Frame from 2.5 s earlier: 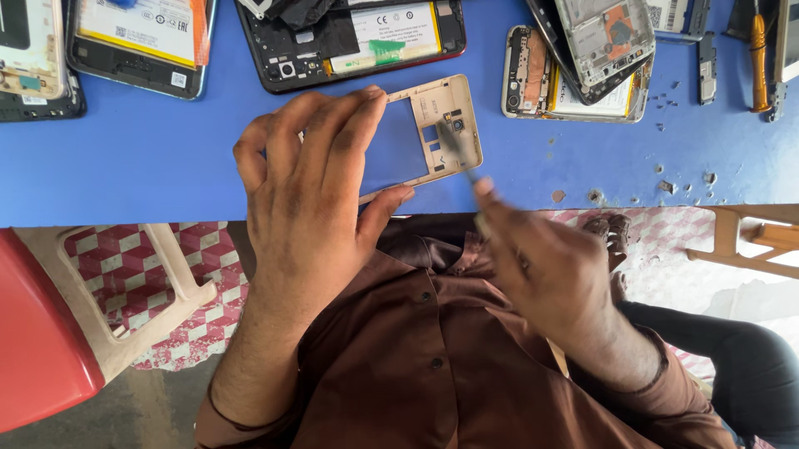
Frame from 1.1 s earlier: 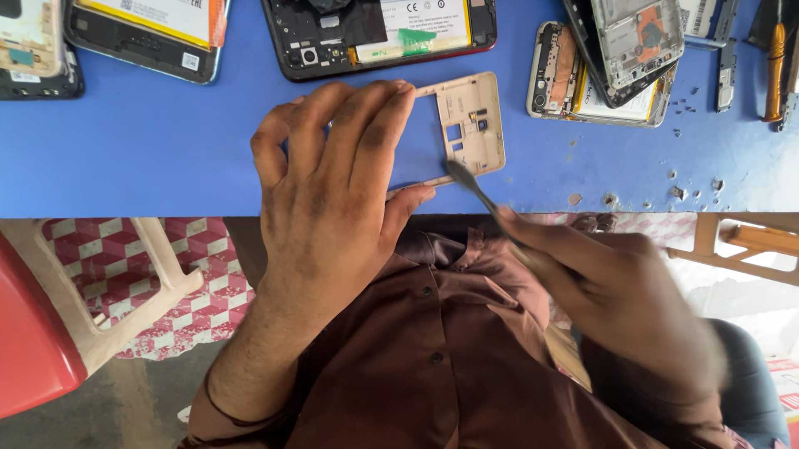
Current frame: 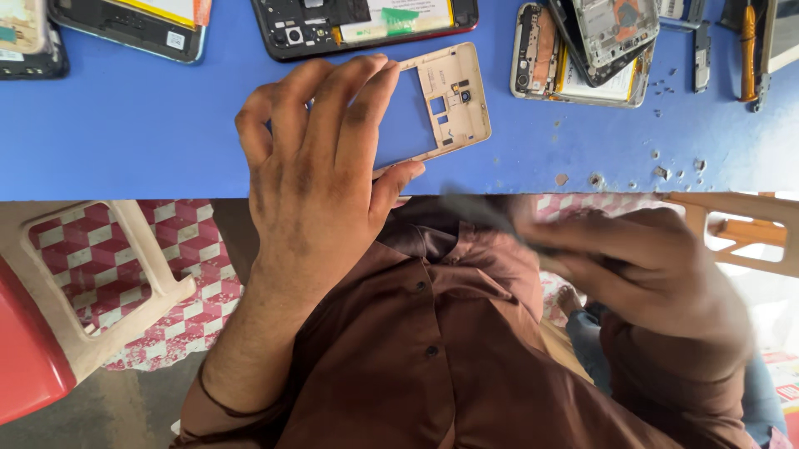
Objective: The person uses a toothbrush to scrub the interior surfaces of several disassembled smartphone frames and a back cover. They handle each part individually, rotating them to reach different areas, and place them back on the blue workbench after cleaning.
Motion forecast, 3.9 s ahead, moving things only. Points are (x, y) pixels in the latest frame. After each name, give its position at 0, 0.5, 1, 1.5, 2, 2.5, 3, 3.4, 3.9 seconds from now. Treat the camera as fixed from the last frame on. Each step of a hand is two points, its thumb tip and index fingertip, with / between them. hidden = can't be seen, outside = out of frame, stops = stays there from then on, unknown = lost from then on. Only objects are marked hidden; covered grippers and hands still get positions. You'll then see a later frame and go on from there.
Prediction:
gold smartphone frame: (409, 110) (436, 116) (456, 115) (461, 116) (463, 104) (492, 90) (470, 100) (462, 102) (463, 97)
dark gray toothbrush: (518, 229) (521, 187) (475, 208) (510, 199) (481, 214) (484, 198) stops
left hand: (422, 169)/(382, 71) (432, 191)/(400, 76) (439, 174)/(433, 108) (419, 187)/(430, 90) (366, 163)/(400, 95) (386, 164)/(419, 127) (383, 166)/(406, 130) (373, 166)/(387, 126) (377, 174)/(395, 130)
right hand: (548, 270)/(520, 230) (523, 224)/(520, 181) (494, 242)/(490, 197) (518, 225)/(519, 186) (494, 239)/(495, 196) (495, 223)/(497, 182) (505, 225)/(498, 183) (502, 233)/(500, 189) (498, 231)/(499, 192)

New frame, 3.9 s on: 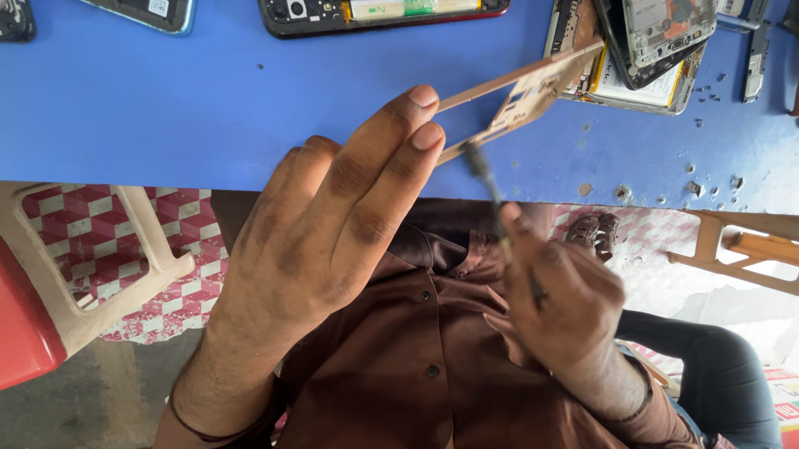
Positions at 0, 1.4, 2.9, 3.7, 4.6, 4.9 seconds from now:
gold smartphone frame: (487, 110) (449, 98) (471, 109) (491, 112) (491, 119) (498, 126)
dark gray toothbrush: (501, 213) (474, 220) (477, 222) (469, 229) (518, 224) (539, 226)
left hand: (381, 185)/(405, 147) (367, 184)/(360, 142) (406, 200)/(380, 103) (400, 190)/(385, 127) (393, 189)/(392, 126) (394, 187)/(411, 121)
right hand: (508, 250)/(514, 210) (480, 244)/(488, 210) (512, 251)/(474, 218) (517, 257)/(472, 221) (538, 256)/(534, 233) (548, 256)/(549, 221)

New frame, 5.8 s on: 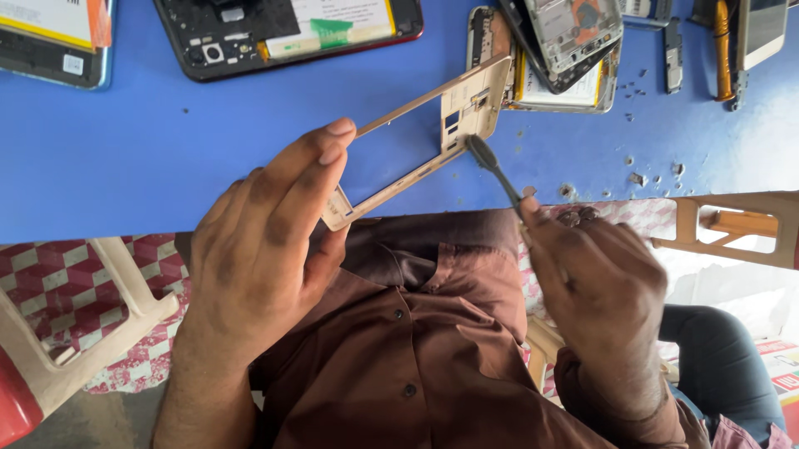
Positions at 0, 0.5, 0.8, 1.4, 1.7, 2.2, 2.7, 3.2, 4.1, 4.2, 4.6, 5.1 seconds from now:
gold smartphone frame: (415, 140) (411, 137) (413, 138) (425, 135) (418, 142) (391, 124) (179, 123) (255, 130) (242, 97) (229, 95) (206, 109) (196, 103)
dark gray toothbrush: (522, 207) (518, 210) (507, 219) (532, 197) (532, 209) (570, 242) (507, 221) (430, 268) (421, 205) (371, 257) (431, 257) (469, 240)
left hand: (339, 213)/(331, 146) (341, 213)/(333, 137) (374, 213)/(333, 129) (371, 204)/(348, 149) (373, 200)/(341, 141) (342, 224)/(209, 111) (242, 216)/(46, 113) (285, 191)/(67, 76) (254, 187)/(20, 51) (244, 181)/(0, 42) (220, 194)/outside (219, 197)/(78, 69)
right hand: (517, 238)/(522, 220) (528, 233)/(533, 210) (523, 241)/(523, 212) (532, 230)/(532, 219) (532, 238)/(541, 213) (545, 289)/(554, 267) (512, 253)/(518, 248) (465, 275)/(463, 268) (433, 248)/(421, 225) (415, 284)/(383, 264) (470, 296)/(466, 274) (496, 273)/(496, 269)

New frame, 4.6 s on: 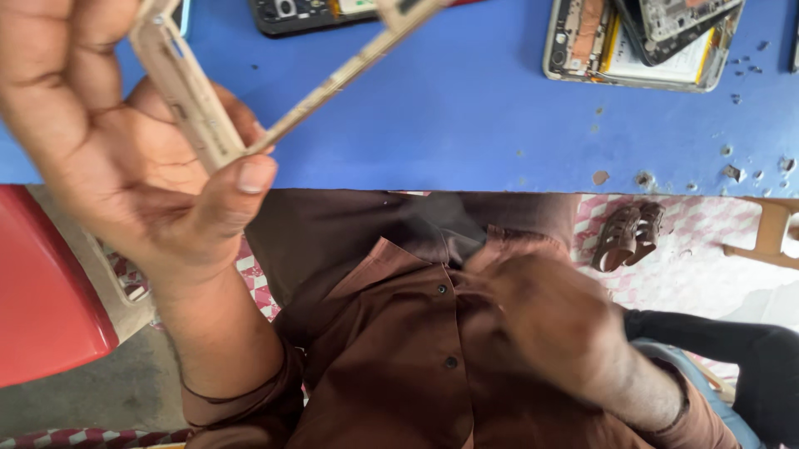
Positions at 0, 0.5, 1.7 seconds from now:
dark gray toothbrush: (468, 247) (512, 234) (455, 266)
left hand: (266, 157)/outside (265, 159)/(147, 18) (267, 148)/(131, 35)
right hand: (505, 293)/(504, 269) (536, 273)/(537, 268) (491, 293)/(490, 287)

